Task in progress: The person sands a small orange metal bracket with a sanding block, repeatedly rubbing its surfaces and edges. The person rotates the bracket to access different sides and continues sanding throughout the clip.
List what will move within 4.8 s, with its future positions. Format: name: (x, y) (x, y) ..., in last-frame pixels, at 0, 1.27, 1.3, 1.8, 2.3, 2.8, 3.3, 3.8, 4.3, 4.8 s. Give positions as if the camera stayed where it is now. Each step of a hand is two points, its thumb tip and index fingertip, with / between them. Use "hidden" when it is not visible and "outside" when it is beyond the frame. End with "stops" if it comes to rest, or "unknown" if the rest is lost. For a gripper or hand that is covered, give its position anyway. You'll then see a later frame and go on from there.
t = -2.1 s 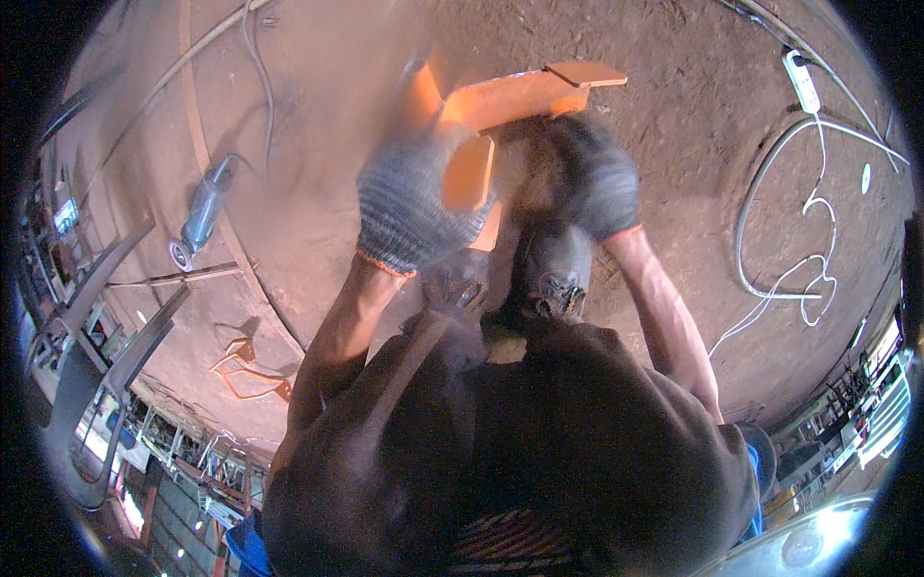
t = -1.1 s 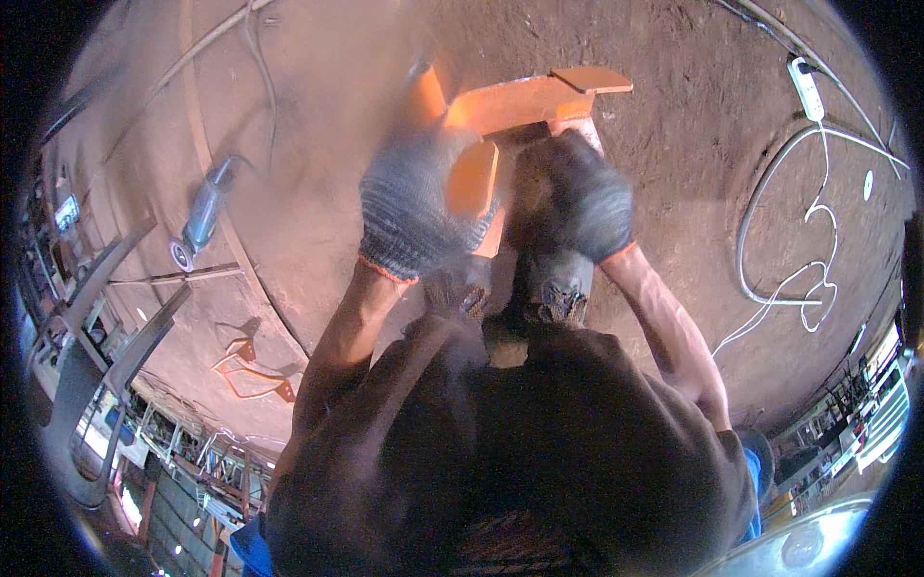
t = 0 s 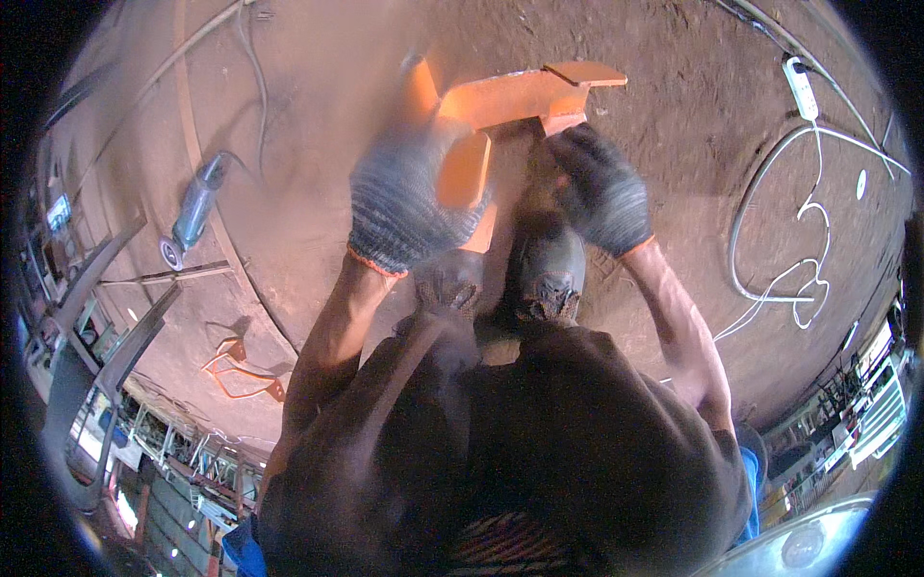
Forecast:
left hand: (457, 171)/(460, 129) (453, 177)/(456, 135) (453, 175)/(457, 134) (461, 170)/(464, 127) (457, 176)/(460, 132) (452, 170)/(456, 129) (452, 166)/(451, 123) (445, 160)/(443, 118) (450, 155)/(447, 115) (460, 148)/(447, 89)
right hand: (565, 171)/(563, 138) (560, 203)/(562, 159) (564, 193)/(568, 149) (582, 200)/(581, 140) (583, 195)/(581, 135) (563, 194)/(558, 129) (558, 203)/(554, 144) (561, 208)/(550, 151) (571, 201)/(559, 145) (575, 186)/(564, 134)

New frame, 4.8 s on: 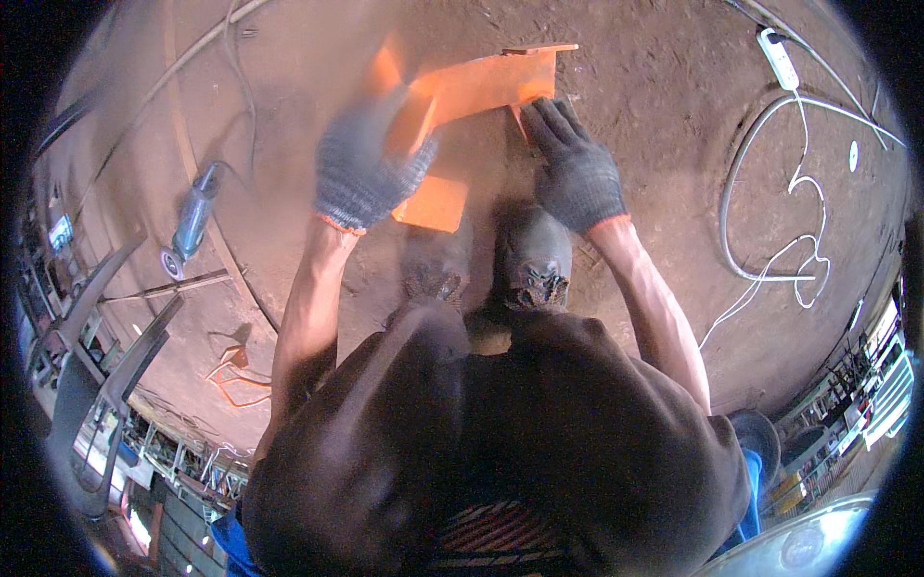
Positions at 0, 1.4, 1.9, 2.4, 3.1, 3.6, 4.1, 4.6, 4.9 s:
orange metal bracket: (455, 91) (429, 73) (380, 99) (376, 75) (367, 67) (351, 92) (465, 60) stops
dark sanding block: hidden (588, 163) (543, 165) (470, 126) (495, 149) (548, 136) (515, 148) (492, 124) (481, 112)
left hand: (432, 140)/(415, 86) (398, 88)/(375, 81) (392, 31)/(370, 21) outside outside (329, 19)/(306, 14) (416, 61)/(387, 24) outside outside
right hand: (551, 171)/(535, 121) (592, 212)/(582, 152) (553, 222)/(526, 166) (461, 179)/(442, 123) (525, 206)/(479, 143) (563, 183)/(551, 124) (526, 198)/(503, 142) (456, 171)/(475, 111) (454, 160)/(469, 99)

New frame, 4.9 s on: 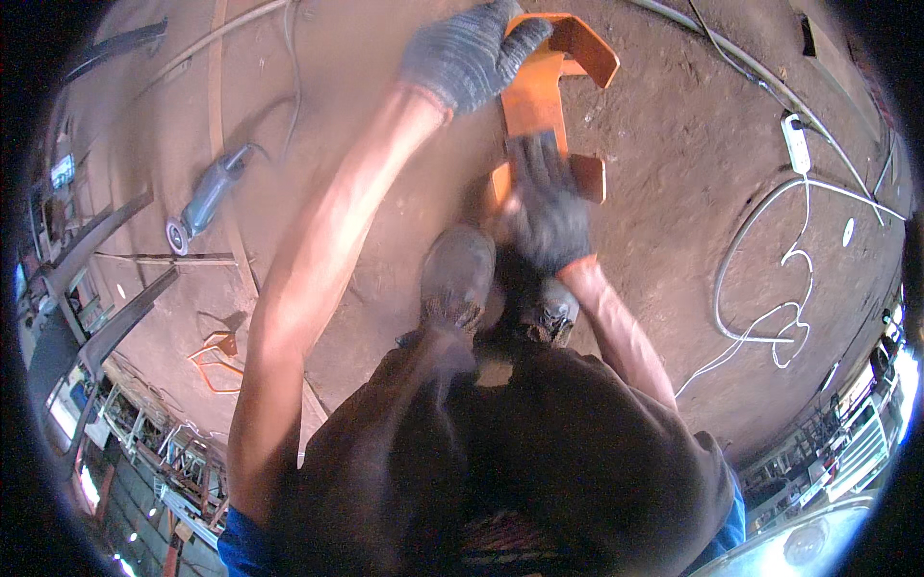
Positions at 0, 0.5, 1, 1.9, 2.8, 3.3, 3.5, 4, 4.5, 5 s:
orange metal bracket: (533, 101) (530, 100) (538, 93) (533, 100) (527, 113) (547, 87) (532, 116) (529, 83) (524, 107) (525, 89)
dark sanding block: (533, 159) (534, 149) (530, 134) (530, 143) (546, 185) (532, 120) (550, 194) (518, 119) (539, 178) (532, 121)
left hand: (536, 27)/(499, 17) (532, 21)/(502, 19) (526, 45)/(491, 36) (532, 37)/(491, 33) (524, 42)/(483, 32) (525, 45)/(479, 24) (521, 39)/(479, 17) (515, 36)/(476, 25) stops
right hand: (500, 199)/(522, 142) (498, 175)/(527, 123) (510, 177)/(514, 131) (519, 170)/(521, 125) (528, 211)/(536, 163) (503, 175)/(516, 121) (521, 228)/(534, 171) (503, 168)/(512, 124) (515, 198)/(525, 152) (505, 164)/(527, 117)

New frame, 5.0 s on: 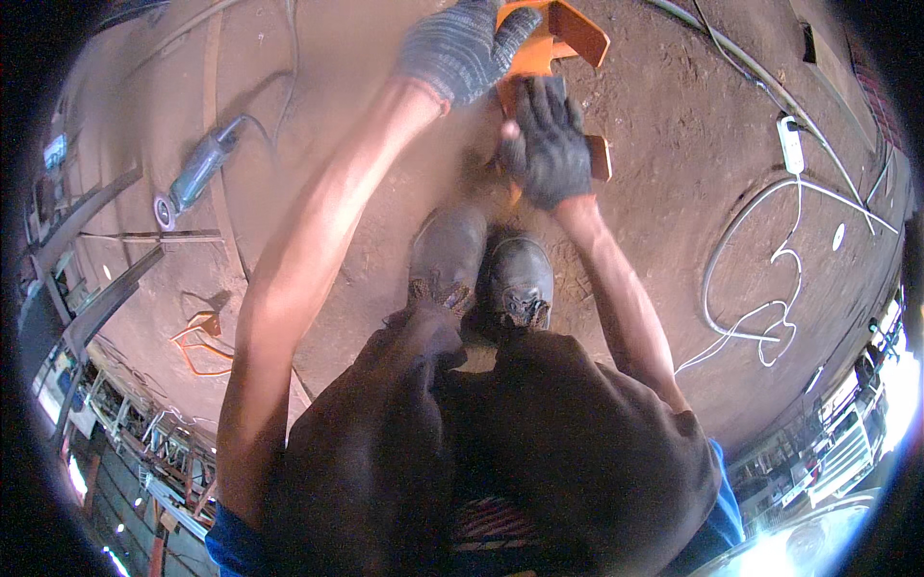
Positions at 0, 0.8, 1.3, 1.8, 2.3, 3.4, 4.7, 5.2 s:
orange metal bracket: (533, 72) (534, 95) (545, 95) (535, 81) (540, 93) (528, 89) (527, 88) (520, 59)
dark sanding block: (537, 104) (547, 167) (558, 151) (533, 118) (550, 179) (542, 154) (549, 169) (671, 199)
left hand: (531, 16)/(491, 4) (532, 24)/(492, 11) (524, 36)/(509, 7) (513, 45)/(503, 7) (531, 13)/(493, 15) (488, 31)/outside (508, 18)/(484, 12) (452, 3)/(432, 12)
right hand: (508, 144)/(532, 100) (515, 205)/(531, 146) (523, 187)/(546, 136) (508, 161)/(522, 108) (511, 219)/(534, 162) (503, 180)/(530, 133) (553, 207)/(534, 171) (700, 210)/(698, 180)

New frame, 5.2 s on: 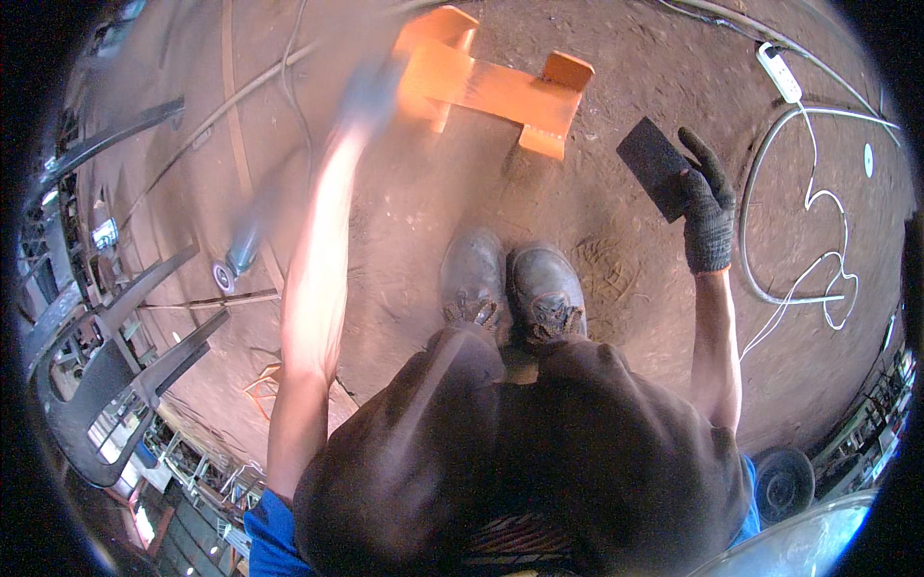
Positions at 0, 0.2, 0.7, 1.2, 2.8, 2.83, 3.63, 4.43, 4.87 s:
orange metal bracket: (484, 87) (461, 78) (518, 136) (535, 63) (552, 120) (551, 118) (545, 113) stops
dark sanding block: (657, 167) (633, 178) (636, 193) (646, 204) (555, 173) (550, 160) (546, 157) (552, 153) (555, 147)
left hand: (405, 58)/(396, 70) (382, 77)/(371, 94) (503, 193)/(507, 214) (523, 113)/(530, 130) (535, 188)/(521, 187) (534, 191)/(520, 188) (531, 193)/(522, 180) stops
right hand: (686, 166)/(679, 138) (666, 173)/(657, 145) (659, 193)/(661, 167) (675, 199)/(673, 181) (531, 220)/(541, 164) (527, 205)/(537, 150) (524, 199)/(531, 149) (523, 191)/(533, 143) (530, 192)/(535, 144)

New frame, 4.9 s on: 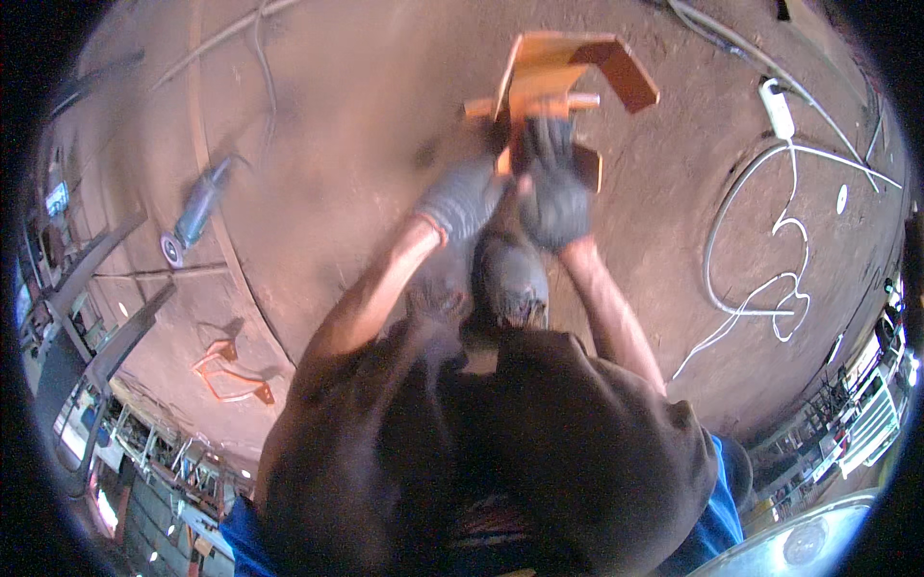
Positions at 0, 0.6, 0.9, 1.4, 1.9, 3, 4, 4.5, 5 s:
dark sanding block: (547, 141) (552, 141) (547, 150) (547, 148) (546, 138) (538, 154) (535, 137) (551, 166) (542, 135)
right hand: (515, 186)/(524, 133) (523, 179)/(538, 133) (510, 184)/(532, 141) (520, 175)/(538, 123) (516, 159)/(539, 116) (517, 179)/(540, 132) (518, 176)/(537, 128) (520, 184)/(543, 136) (521, 172)/(536, 126)

